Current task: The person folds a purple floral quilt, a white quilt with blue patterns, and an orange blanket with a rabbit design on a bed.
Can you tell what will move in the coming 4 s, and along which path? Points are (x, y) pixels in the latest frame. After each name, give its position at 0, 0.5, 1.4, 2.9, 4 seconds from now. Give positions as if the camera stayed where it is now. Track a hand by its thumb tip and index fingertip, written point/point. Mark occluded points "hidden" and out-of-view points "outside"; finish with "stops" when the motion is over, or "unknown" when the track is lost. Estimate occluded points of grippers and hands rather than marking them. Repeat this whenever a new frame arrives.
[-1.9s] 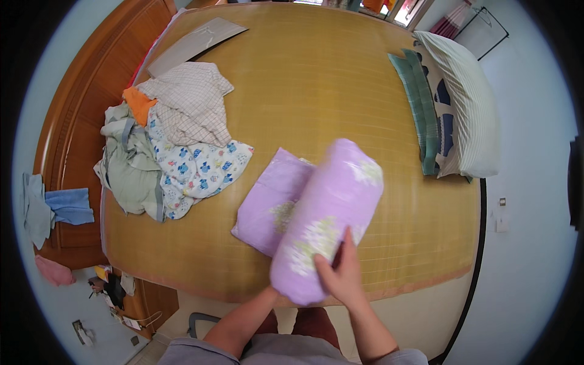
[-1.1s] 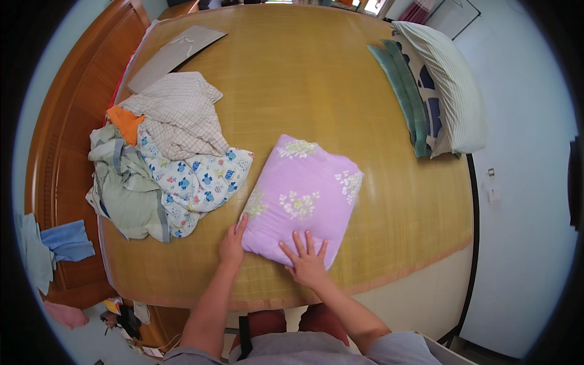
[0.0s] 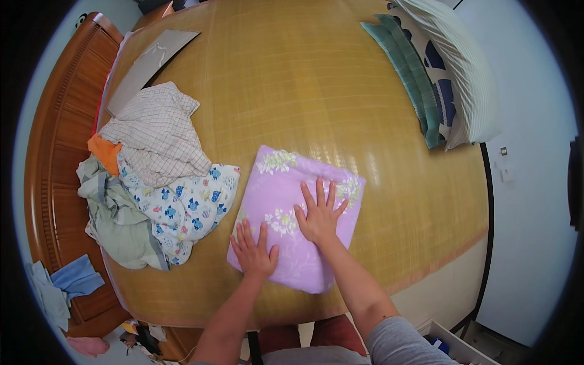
purple floral quilt: (296, 217) (297, 213) (305, 224) (384, 173) (361, 81)
left hand: (276, 245)/(264, 224) (271, 240)/(260, 221) (266, 242)/(256, 221) (336, 217)/(317, 200) (309, 218)/(273, 192)

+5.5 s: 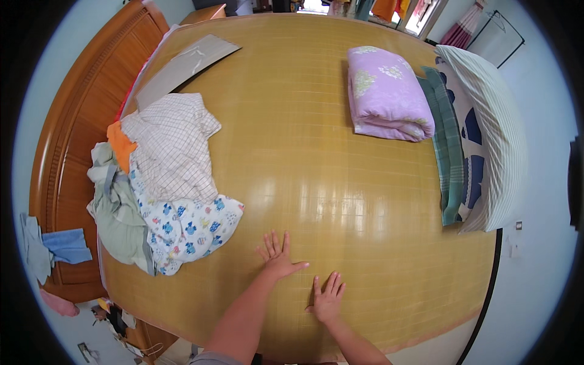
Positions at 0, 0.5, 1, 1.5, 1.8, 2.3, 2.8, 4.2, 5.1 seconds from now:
white quilt with blue patterns: (185, 226) (180, 225) (186, 252) (243, 316) (249, 318) (249, 331) outside (292, 280) (326, 228)
left hand: (307, 266)/(284, 233) (198, 244)/(189, 223) (220, 289)/(220, 274) (281, 364)/(291, 353) (238, 305)/(223, 280) (221, 282)/(222, 275) (63, 107)/(82, 85) (234, 295)/(235, 298) (233, 257)/(238, 253)

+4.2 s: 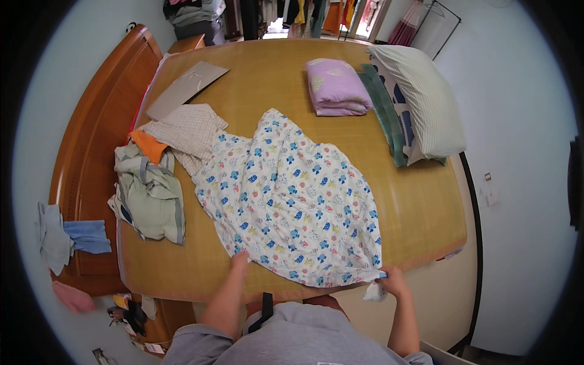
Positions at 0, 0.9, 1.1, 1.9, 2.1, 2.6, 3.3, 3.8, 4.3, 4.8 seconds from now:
white quilt with blue patterns: (290, 205) (307, 180) (294, 178) (293, 181) (287, 187) (313, 250) (329, 210) (325, 212) (328, 214) (332, 219)
left hand: (246, 252)/(247, 255) (244, 206)/(247, 206) (240, 214)/(238, 215) (303, 259)/(303, 253) (313, 269)/(315, 248) (281, 252)/(277, 231) (249, 223)/(262, 222) (288, 244)/(296, 244) (292, 256)/(297, 253) (295, 277)/(298, 259)
right hand: (376, 280)/(374, 274) (470, 263)/(463, 255) (444, 270)/(435, 266) (311, 263)/(321, 233) (316, 247)/(316, 235) (385, 247)/(381, 233) (386, 214)/(390, 206) (320, 268)/(324, 249) (308, 270)/(311, 252) (308, 280)/(304, 260)

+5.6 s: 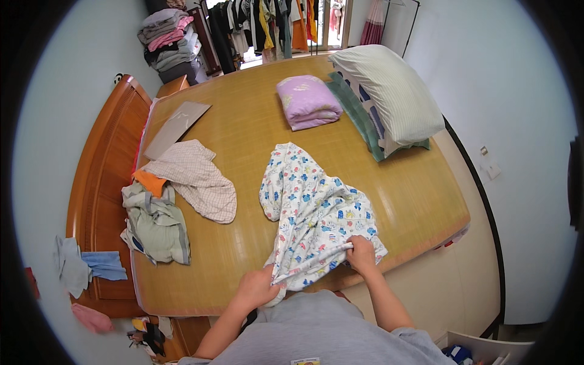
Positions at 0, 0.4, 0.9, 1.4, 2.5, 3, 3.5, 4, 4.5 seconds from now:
white quilt with blue patterns: (315, 219) (310, 224) (309, 217) (286, 229) (292, 225) (283, 238) (279, 251) (278, 241) (309, 231)
left hand: (278, 284)/(274, 274) (273, 294)/(275, 285) (258, 309)/(264, 301) (173, 244)/(183, 230) (250, 263)/(248, 250) (255, 307)/(260, 291) (264, 324)/(271, 309) (232, 274)/(220, 261) (296, 260)/(299, 253)
right hand: (351, 247)/(352, 243) (325, 208)/(320, 204) (296, 245)/(292, 243) (309, 205)/(309, 199) (322, 257)/(317, 251) (321, 199)/(315, 195) (273, 242)/(268, 240) (315, 201)/(315, 195) (312, 261)/(312, 247)

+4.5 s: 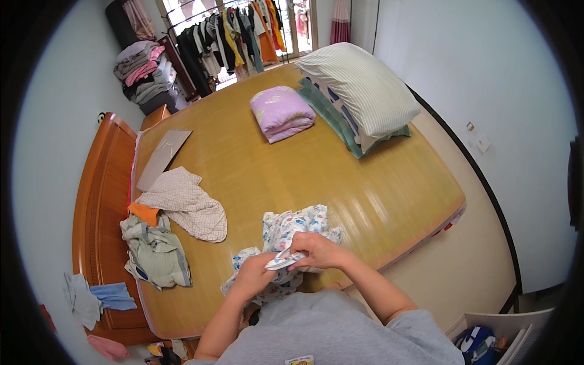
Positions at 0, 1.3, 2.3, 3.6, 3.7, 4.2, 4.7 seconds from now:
white quilt with blue patterns: (287, 239) (267, 272) (272, 256) (270, 258) (267, 259) (271, 257) (309, 246)
left hand: (278, 268)/(281, 260) (267, 321)/(284, 307) (242, 299)/(246, 288) (233, 290)/(236, 280) (230, 291)/(233, 280) (235, 289)/(232, 278) (254, 283)/(254, 275)
right hand: (294, 267)/(293, 254) (285, 262)/(283, 264) (321, 270)/(315, 265) (309, 254)/(307, 248) (306, 256)/(305, 248) (333, 216)/(328, 211) (413, 176)/(411, 164)

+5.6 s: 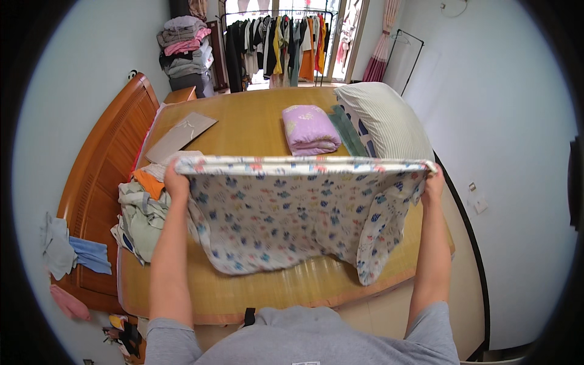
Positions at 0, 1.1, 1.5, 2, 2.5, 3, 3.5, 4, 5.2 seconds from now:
white quilt with blue patterns: (299, 210) (292, 255) (294, 237) (298, 219) (297, 242) (295, 236) (314, 274) (316, 262) (311, 265)
left hand: (178, 168)/(176, 157) (216, 306)/(222, 302) (211, 258)/(210, 252) (223, 192)/(219, 179) (246, 274)/(239, 272) (233, 255)/(232, 259) (259, 310)/(261, 315) (235, 261)/(233, 246) (217, 268)/(213, 258)
right hand: (425, 166)/(424, 162) (392, 290)/(391, 286) (400, 266)/(400, 264) (401, 216)/(403, 214) (373, 268)/(379, 271) (365, 259)/(373, 258) (398, 276)/(408, 274) (376, 236)/(377, 228) (364, 248)/(369, 238)

